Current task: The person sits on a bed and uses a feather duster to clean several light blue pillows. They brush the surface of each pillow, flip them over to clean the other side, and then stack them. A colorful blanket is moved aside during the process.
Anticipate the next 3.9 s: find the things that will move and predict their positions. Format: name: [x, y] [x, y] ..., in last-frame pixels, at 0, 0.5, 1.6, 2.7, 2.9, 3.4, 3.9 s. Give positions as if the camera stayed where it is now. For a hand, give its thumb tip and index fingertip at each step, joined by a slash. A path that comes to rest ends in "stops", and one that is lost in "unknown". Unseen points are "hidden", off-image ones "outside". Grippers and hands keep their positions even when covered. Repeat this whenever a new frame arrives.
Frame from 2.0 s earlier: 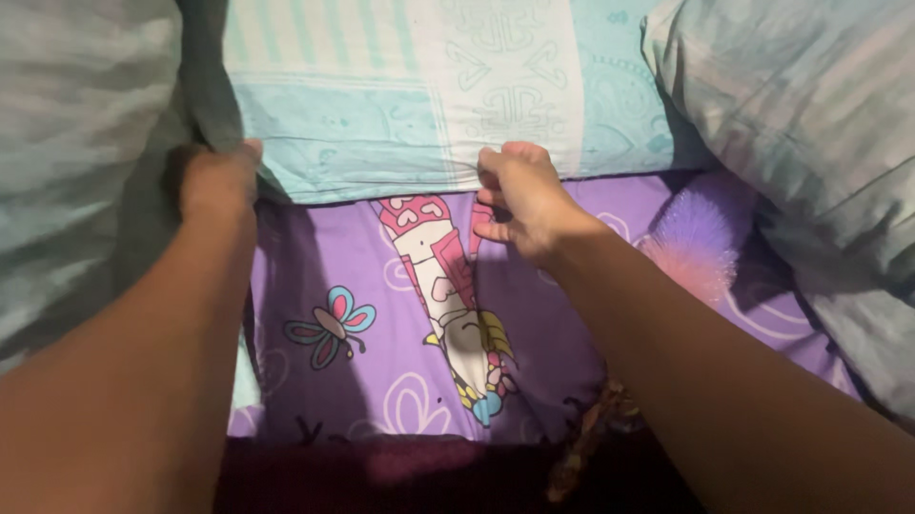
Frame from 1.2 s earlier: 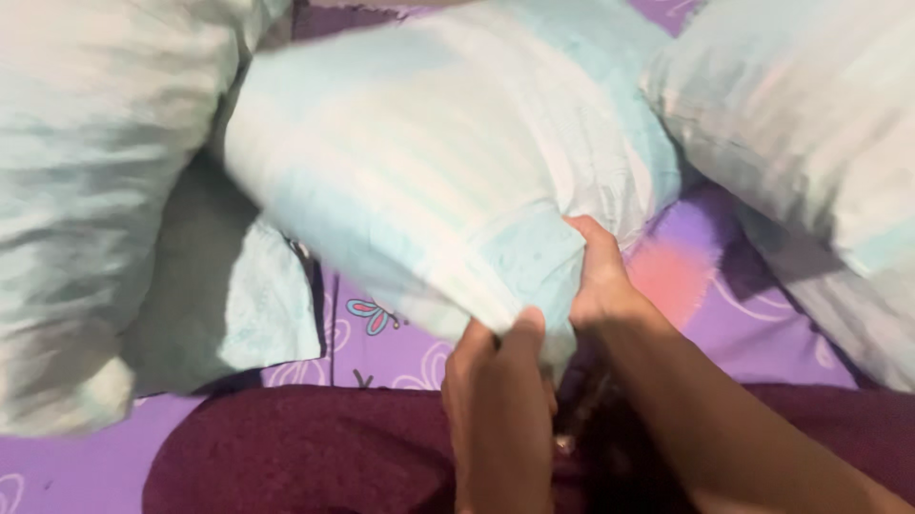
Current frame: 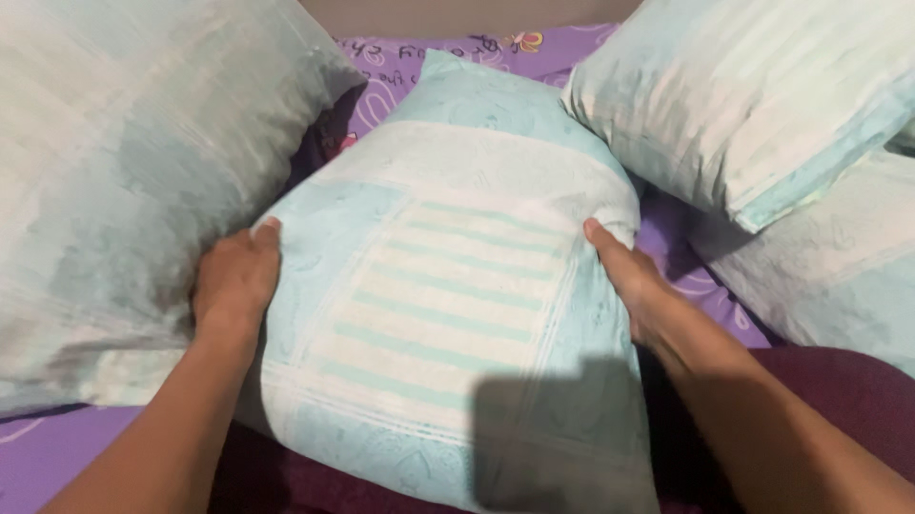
light blue patchwork pillow: [457, 286] [435, 273] [430, 216] [426, 240] [416, 237] [420, 248] [349, 243]
pink and purple feather duster: [620, 281] [620, 281] [620, 281] [483, 153] [516, 169] [538, 183] [415, 151]
left hand: [271, 223]/[260, 248] [170, 257]/[211, 291] [83, 195]/[18, 170] [311, 295]/[281, 252] [309, 293]/[284, 256] [314, 300]/[296, 263] [48, 179]/outside
right hand: [588, 224]/[586, 252] [605, 176]/[592, 214] [589, 275]/[579, 286] [492, 280]/[505, 216] [536, 267]/[556, 254] [561, 256]/[562, 254] [431, 214]/[443, 222]

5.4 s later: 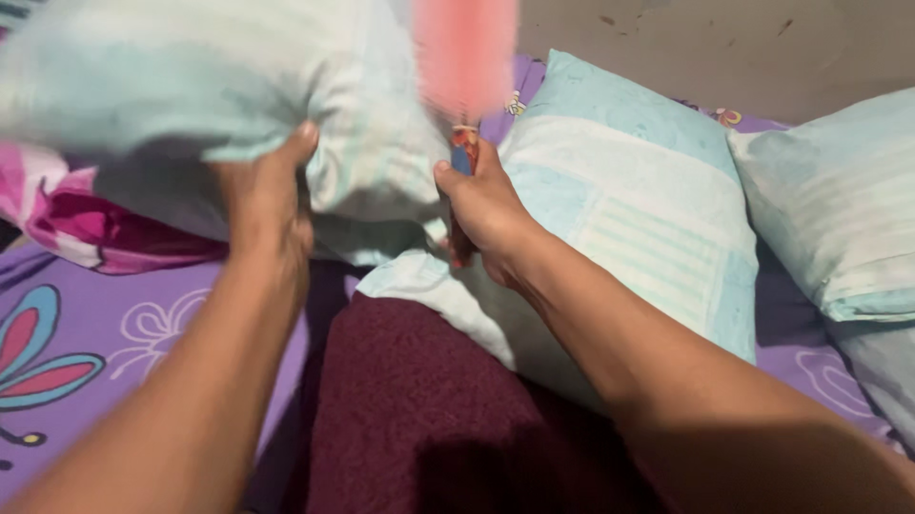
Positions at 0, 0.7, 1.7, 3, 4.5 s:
light blue patchwork pillow: [622, 228] [622, 228] [708, 272] [774, 312] [753, 325]
pink and purple feather duster: [466, 71] [696, 234] [872, 310] outside [859, 288]
large pale blue pillow: [236, 93] [611, 148] stops
left hand: [310, 131]/[233, 100] [426, 254]/[413, 230] [530, 195]/[510, 207] [810, 405]/[847, 358] [634, 379]/[627, 312]
right hand: [441, 165]/[454, 146] [681, 288]/[684, 275] [773, 384]/[797, 371] outside [844, 365]/[800, 324]

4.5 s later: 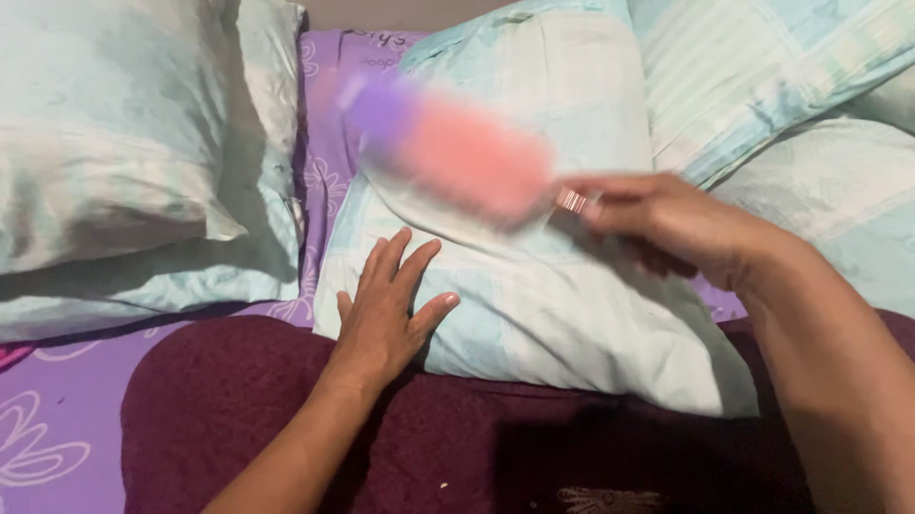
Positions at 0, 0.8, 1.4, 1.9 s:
light blue patchwork pillow: [515, 214] [480, 203] [466, 147] [280, 178]
pink and purple feather duster: [479, 160] [396, 407] stops
left hand: [456, 304]/[434, 246] [402, 269]/[389, 233] [433, 323]/[330, 162] [258, 293]/[234, 290]
right hand: [592, 217]/[562, 195] [593, 234]/[585, 243] [518, 1]/outside [298, 133]/[302, 158]

